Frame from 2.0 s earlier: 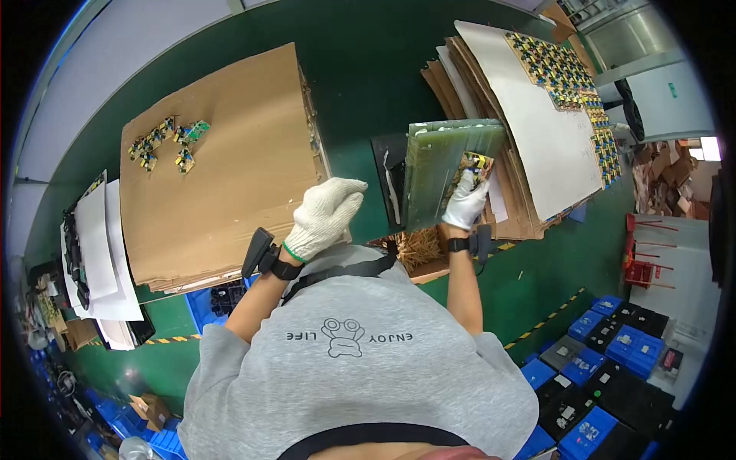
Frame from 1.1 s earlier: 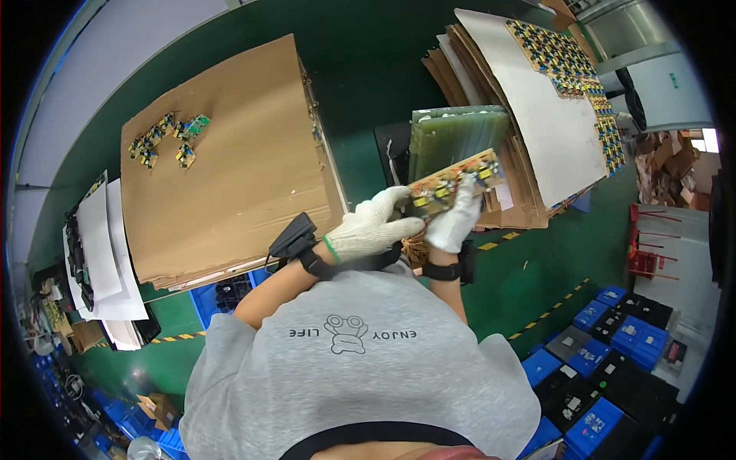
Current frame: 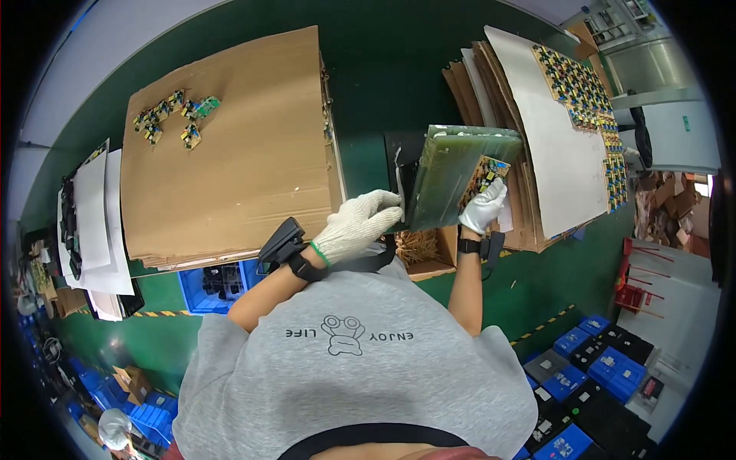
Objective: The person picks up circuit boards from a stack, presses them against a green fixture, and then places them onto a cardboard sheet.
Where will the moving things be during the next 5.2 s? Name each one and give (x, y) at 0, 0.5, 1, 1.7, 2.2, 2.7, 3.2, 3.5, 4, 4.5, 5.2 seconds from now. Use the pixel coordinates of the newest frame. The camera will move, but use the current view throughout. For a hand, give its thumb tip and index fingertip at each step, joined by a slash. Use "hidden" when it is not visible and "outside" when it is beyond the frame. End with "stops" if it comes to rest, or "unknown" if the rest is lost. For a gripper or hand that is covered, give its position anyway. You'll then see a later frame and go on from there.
strip of yellow circuit boards: (484, 182) (484, 180) (478, 190) (246, 176) (210, 154) (184, 170) (182, 170) (196, 194) hidden hidden hidden
small circuit board with green underside: (207, 107) (207, 107) (207, 107) (207, 107) (207, 107) (207, 107) (207, 107) (207, 107) (207, 107) (207, 107) (227, 99)
left hand: (397, 213)/(394, 202) (392, 223)/(389, 214) (379, 229)/(379, 215) (245, 204)/(210, 177) (181, 191)/(161, 168) (167, 191)/(159, 178) (187, 193)/(150, 156) (180, 199)/(162, 168) (190, 197)/(173, 172) (193, 169)/(171, 143) (180, 165)/(163, 152)
right hand: (496, 181)/(494, 178) (493, 181)/(492, 179) (501, 192)/(487, 179) (248, 132)/(259, 141) (241, 102)/(260, 88) (196, 127)/(192, 138) (184, 159)/(191, 147) (197, 175)/(212, 174) (222, 184)/(241, 150) (211, 151)/(223, 124) (236, 108)/(234, 106)

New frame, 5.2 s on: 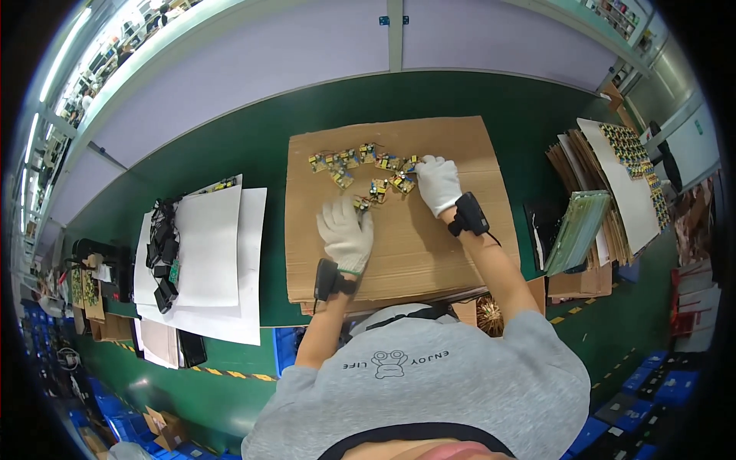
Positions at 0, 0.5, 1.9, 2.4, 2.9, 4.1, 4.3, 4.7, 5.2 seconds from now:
small circuit board with green underside: (419, 163) (435, 199) (417, 190) (390, 211) (398, 210) (392, 216) (407, 189) stops
left hand: (366, 215)/(351, 198) (367, 213)/(352, 197) (378, 215)/(354, 190) (362, 176)/(335, 158) (375, 185)/(357, 163) (360, 179)/(338, 162) (359, 178)/(337, 162) (346, 194)/(323, 177) (386, 250)/(362, 240)
right hand: (423, 173)/(421, 171) (424, 208)/(433, 175) (414, 204)/(415, 190) (403, 220)/(397, 212) (412, 218)/(411, 212) (391, 228)/(396, 209) (399, 206)/(410, 184) (578, 173)/(588, 173) (626, 155)/(624, 165)

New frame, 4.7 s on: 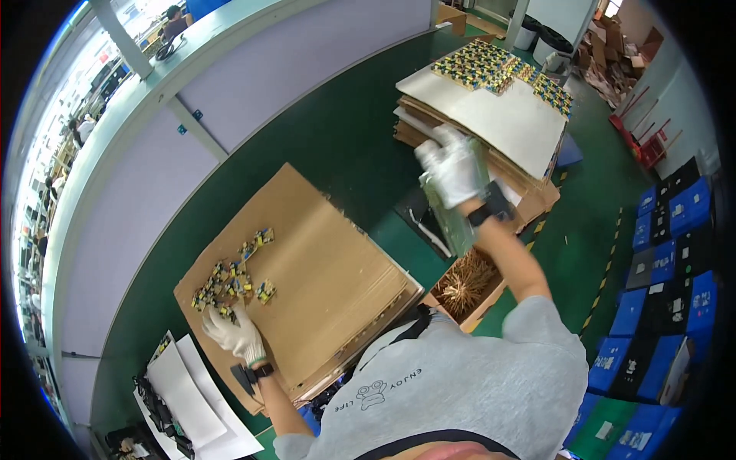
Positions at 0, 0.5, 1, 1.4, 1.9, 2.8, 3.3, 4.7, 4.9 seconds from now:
strip of yellow circuit boards: (506, 78) (505, 73) (505, 133) (484, 191) (480, 186) (482, 185) (483, 189) (234, 340) (233, 334)
left hand: (234, 309)/(209, 308) (292, 334)/(267, 338) (324, 287)/(297, 284) (352, 265)/(332, 256) (353, 261)/(333, 254) (353, 261)/(335, 254) (352, 259)/(335, 252) (259, 326)/(263, 315) (265, 318)/(267, 307)
right hand: (423, 146)/(439, 134) (492, 68)/(497, 77) (504, 136)/(501, 134) (476, 205)/(488, 203) (477, 196)/(484, 192) (474, 186)/(483, 188) (472, 190)/(481, 195) (278, 246)/(286, 252) (264, 274)/(275, 279)

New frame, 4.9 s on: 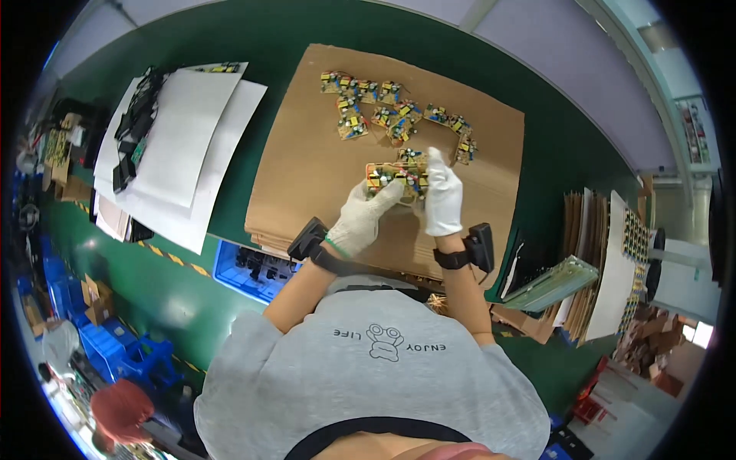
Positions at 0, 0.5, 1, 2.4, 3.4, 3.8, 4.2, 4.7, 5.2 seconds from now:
strip of yellow circuit boards: (398, 179) (398, 201) (404, 206) hidden hidden hidden hidden hidden hidden
strip of yellow circuit boards with red wires: (628, 316) (628, 316) (628, 316) (628, 316) (628, 316) (628, 316) (628, 316) (612, 311) (591, 324)
small yellow circuit board: (466, 152) (466, 152) (466, 152) hidden (467, 124) stops
left hand: (394, 183)/(397, 173) (387, 161)/(400, 177) (382, 164)/(404, 190) (377, 140)/(367, 141) (368, 175)/(369, 153) (392, 204)/(393, 170) (385, 208)/(388, 179) (404, 223)/(404, 196) (460, 231)/(466, 203)
right hand: (437, 155)/(427, 164) (464, 165)/(446, 189) (422, 177)/(414, 183) (448, 133)/(446, 130) (440, 135)/(432, 120) (555, 245)/(564, 237) (610, 319)/(616, 323) (613, 303)/(612, 316) (592, 313)/(593, 314)

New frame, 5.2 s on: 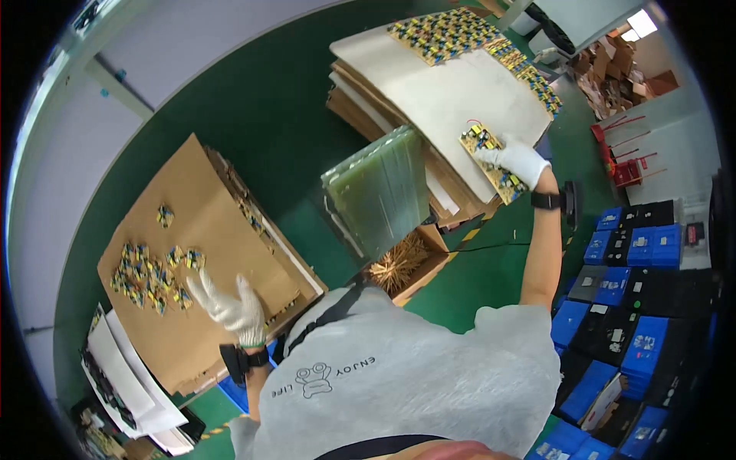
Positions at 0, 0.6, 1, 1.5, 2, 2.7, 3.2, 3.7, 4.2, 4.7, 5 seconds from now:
strip of yellow circuit boards with red wires: (493, 163) (399, 191) (399, 179) (401, 188) (335, 241) (312, 242) (307, 225) (411, 213) (396, 198) (395, 184) (396, 185)
left hand: (235, 279)/(201, 270) (265, 275)/(229, 263) (271, 267)/(235, 255) (283, 262)/(249, 245) (348, 234)/(352, 231) (292, 236)/(310, 230) (286, 233)/(302, 223) (351, 259)/(347, 243) (341, 245)/(341, 235) (331, 238)/(334, 232) (334, 241)/(340, 236)
right hand: (476, 154)/(489, 147) (391, 196)/(410, 189) (395, 181)/(412, 179) (404, 174)/(414, 176) (348, 241)/(366, 212) (358, 225)/(364, 208) (352, 242)/(351, 222) (425, 203)/(432, 195) (411, 195)/(414, 190) (416, 182)/(419, 179) (416, 180)/(418, 181)

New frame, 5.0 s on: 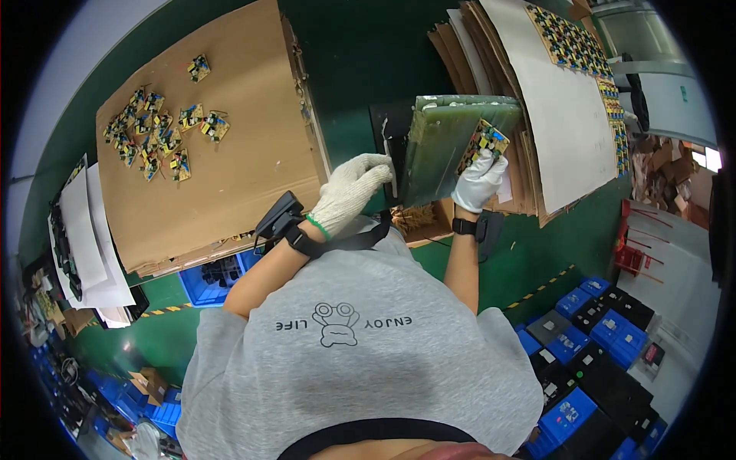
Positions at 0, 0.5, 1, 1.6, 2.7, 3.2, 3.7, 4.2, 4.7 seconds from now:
strip of yellow circuit boards with red wires: (483, 147) (491, 140) (458, 157) (309, 168) (217, 194) (210, 200) (229, 203) (228, 196) (192, 189)
left hand: (383, 169)/(387, 166) (388, 176)/(390, 171) (416, 196)/(399, 149) (315, 186)/(279, 146) (204, 211)/(190, 178) (212, 218)/(188, 180) (216, 212)/(204, 182) (225, 212)/(204, 175) (213, 193)/(181, 166)
right hand: (485, 152)/(485, 153) (490, 148)/(489, 144) (470, 163)/(459, 156) (324, 137)/(330, 130) (233, 169)/(243, 160) (220, 183)/(232, 180) (239, 196)/(257, 206) (223, 159)/(241, 162) (250, 72)/(255, 67)

